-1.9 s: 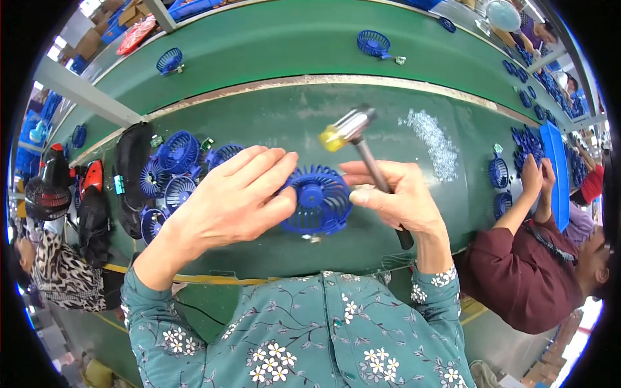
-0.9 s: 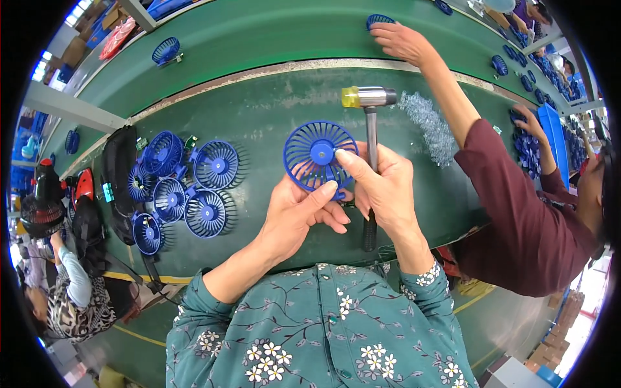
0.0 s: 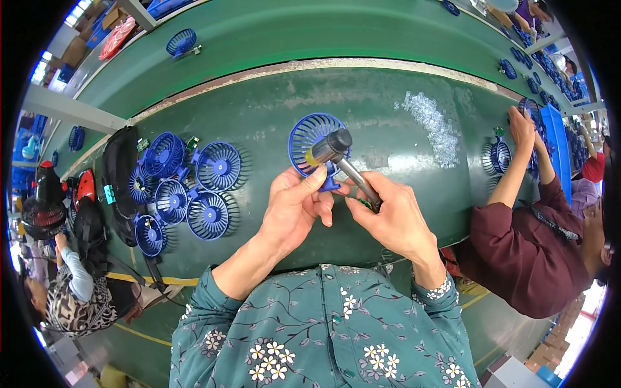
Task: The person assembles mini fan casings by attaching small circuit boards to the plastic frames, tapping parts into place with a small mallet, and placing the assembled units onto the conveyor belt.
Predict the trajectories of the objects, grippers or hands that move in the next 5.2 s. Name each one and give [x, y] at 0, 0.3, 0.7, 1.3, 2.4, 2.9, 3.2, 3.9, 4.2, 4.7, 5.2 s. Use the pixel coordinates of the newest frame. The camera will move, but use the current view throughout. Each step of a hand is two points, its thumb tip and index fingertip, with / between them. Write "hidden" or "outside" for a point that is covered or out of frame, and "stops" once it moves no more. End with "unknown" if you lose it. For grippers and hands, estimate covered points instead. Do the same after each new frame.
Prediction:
small mallet with yellow tip: [344, 167] [333, 172] [305, 200] [363, 141] [430, 130] [403, 142] [381, 151] [385, 149] [391, 143] [340, 167] [369, 140]
blue mini fan casing: [318, 145] [318, 150] [324, 164] [325, 191] [316, 195] [325, 200] [331, 207] [330, 195] [270, 99] [333, 36] [333, 36]
blue mini fan casing: [217, 166] [217, 166] [217, 166] [217, 166] [217, 166] [217, 166] [217, 166] [217, 166] [217, 166] [272, 160] [341, 180]
left hand: [319, 166]/[333, 165] [319, 174]/[326, 168] [317, 174]/[322, 194] [337, 219]/[343, 198] [320, 217]/[325, 195] [332, 217]/[325, 169] [339, 228]/[336, 177] [337, 213]/[318, 164] [261, 121]/[250, 94] [284, 176]/[279, 176] [283, 174]/[285, 162]
right hand: [354, 205]/[355, 189] [355, 200]/[358, 185] [335, 211]/[328, 195] [355, 171]/[362, 179] [430, 146]/[434, 146] [388, 173]/[383, 168] [371, 175]/[360, 182] [363, 179]/[357, 172] [372, 166]/[368, 161] [326, 195]/[327, 179] [359, 162]/[356, 165]

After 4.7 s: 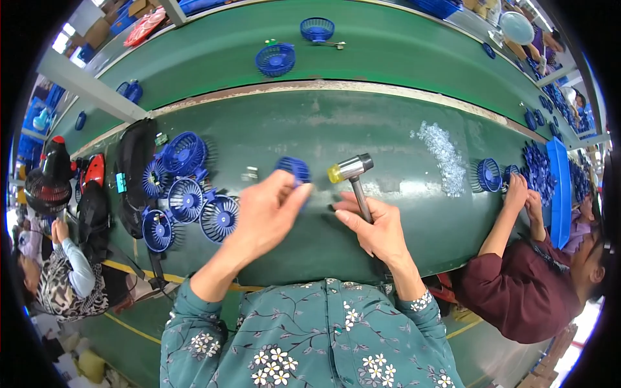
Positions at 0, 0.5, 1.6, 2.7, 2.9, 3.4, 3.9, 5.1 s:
small mallet with yellow tip: [357, 187] [387, 164] [358, 185] [328, 214] [395, 167] [388, 172] [441, 183] [520, 165]
blue mini fan casing: [293, 174] [358, 200] [325, 168] [339, 183] [341, 204] [336, 195] [319, 202] [322, 191]
left hand: [303, 191]/[297, 190] [303, 189]/[304, 177] [326, 186]/[341, 193] [327, 191]/[337, 214] [335, 220]/[335, 216] [340, 224]/[346, 209] [320, 230]/[329, 215] [323, 215]/[331, 203]
right hand: [341, 213]/[343, 197] [376, 185]/[372, 188] [344, 215]/[344, 206] [345, 222]/[344, 208] [364, 200]/[366, 200] [390, 194]/[394, 183] [442, 201]/[438, 198] [510, 176]/[512, 173]

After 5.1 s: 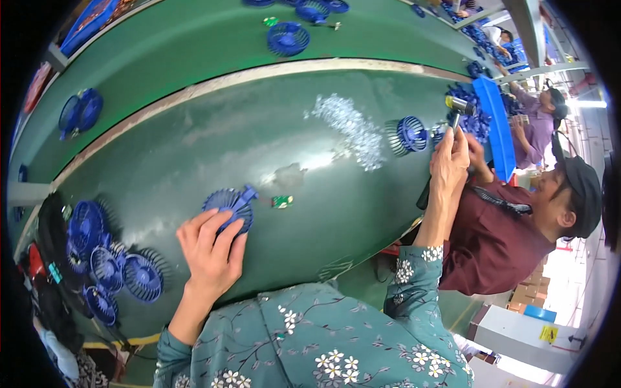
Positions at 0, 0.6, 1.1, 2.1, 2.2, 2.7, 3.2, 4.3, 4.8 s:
small mallet with yellow tip: [456, 118] [358, 128] [348, 123] [341, 128] [324, 144] [285, 182] [289, 176] [302, 164] [284, 161]
blue mini fan casing: [227, 211] [214, 262] [235, 263] [231, 264] [232, 262] [245, 259] [237, 245] [364, 45] [364, 45]
blue mini fan casing: [88, 109] [88, 109] [88, 109] [88, 109] [88, 109] [88, 109] [88, 109] [224, 189] [240, 246]
left hand: [237, 237]/[238, 224] [226, 264]/[225, 254] [232, 256]/[209, 224] [251, 260]/[223, 216] [254, 260]/[225, 214] [265, 265]/[237, 219] [264, 254]/[228, 203] [266, 160]/[260, 166] [218, 226]/[217, 206]
right hand: [446, 132]/[448, 128] [352, 148]/[354, 146] [353, 147]/[358, 146] [332, 156]/[335, 160] [307, 181]/[308, 178] [278, 208]/[268, 221] [276, 213]/[268, 207] [280, 194]/[285, 171] [282, 185]/[274, 196]

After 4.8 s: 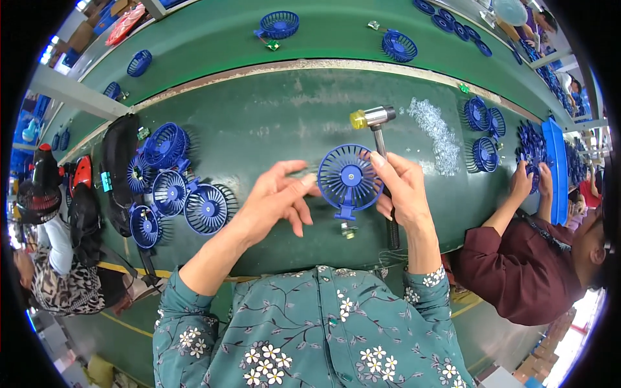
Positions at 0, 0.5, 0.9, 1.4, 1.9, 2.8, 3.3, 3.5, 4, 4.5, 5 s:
small mallet with yellow tip: [378, 138] [358, 118] [353, 171] [341, 176] [316, 192] [383, 151] [416, 137] [411, 131] [380, 149] [377, 155] [381, 149]
blue mini fan casing: [350, 177] [326, 161] [317, 145] [325, 153] [314, 163] [324, 176] [324, 183] [323, 185] [333, 192] [340, 200] [340, 176]
left hand: [308, 177]/[304, 166] [329, 184]/[341, 181] [317, 173]/[331, 177] [319, 175]/[322, 168] [319, 168]/[331, 190] [334, 207]/[339, 186] [323, 220]/[329, 188] [331, 219]/[322, 170] [331, 223]/[330, 172] [336, 228]/[334, 176] [335, 211]/[324, 152]
right hand: [374, 156]/[361, 167] [350, 140]/[344, 150] [335, 196]/[336, 187] [344, 207]/[350, 188] [339, 205]/[333, 189] [391, 171]/[393, 151] [410, 151]/[416, 155] [408, 147]/[414, 150] [372, 173]/[362, 177] [366, 176]/[353, 185] [362, 174]/[359, 166]

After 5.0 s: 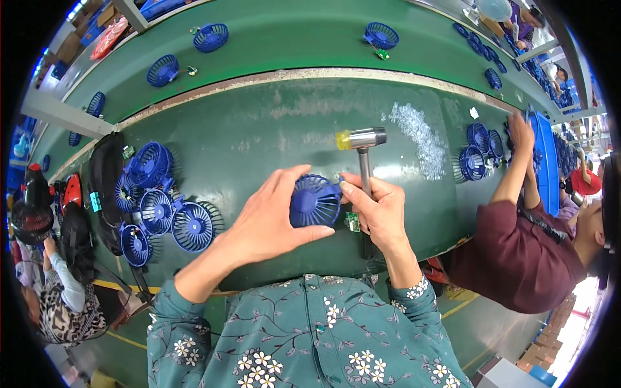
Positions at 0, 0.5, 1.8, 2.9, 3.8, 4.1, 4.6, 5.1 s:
small mallet with yellow tip: [364, 160] [368, 164] [358, 147] [323, 196] [308, 234] [306, 236] [303, 202] [280, 206]
blue mini fan casing: [315, 202] [386, 38] stops
blue mini fan casing: [211, 37] [230, 26] [321, 201] [301, 166] [309, 173] [328, 181] [302, 157] [306, 160]
left hand: [319, 225]/[305, 167] [269, 50]/[262, 32] [269, 184]/[273, 174] [293, 191]/[301, 188] [302, 223]/[275, 169] [302, 216]/[269, 163] [282, 195]/[263, 164] [280, 193]/[261, 165]
right hand: [345, 186]/[342, 178] [360, 182]/[356, 187] [343, 175]/[342, 179] [320, 223]/[322, 222] [317, 231]/[314, 198] [314, 238]/[312, 207] [306, 220]/[323, 186] [304, 224]/[305, 193]

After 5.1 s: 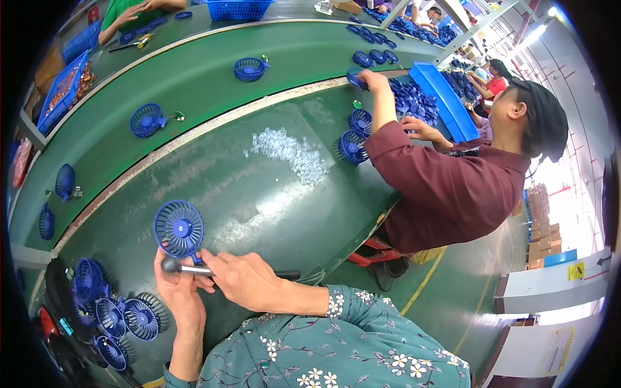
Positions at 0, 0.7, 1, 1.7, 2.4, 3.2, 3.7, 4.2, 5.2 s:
small mallet with yellow tip: [192, 270] [202, 275] [226, 213] [244, 198] [298, 155] [257, 181] [230, 212] [234, 211] [227, 219]
blue mini fan casing: [180, 228] [209, 232] [209, 253] [208, 248] [207, 265] [214, 261] [225, 269] [225, 265] [61, 187]
left hand: [185, 259]/[165, 241] [204, 268]/[195, 247] [201, 279]/[180, 253] [225, 269]/[219, 254] [212, 282]/[202, 266] [226, 273]/[194, 239] [236, 284]/[204, 245] [237, 280]/[205, 241] [104, 181]/[101, 168]
right hand: [218, 275]/[206, 250] [226, 277]/[211, 263] [217, 247]/[223, 247] [255, 217]/[250, 197] [300, 169]/[306, 168] [255, 208]/[254, 212] [231, 231]/[229, 244] [232, 238]/[226, 242] [227, 239]/[228, 245]

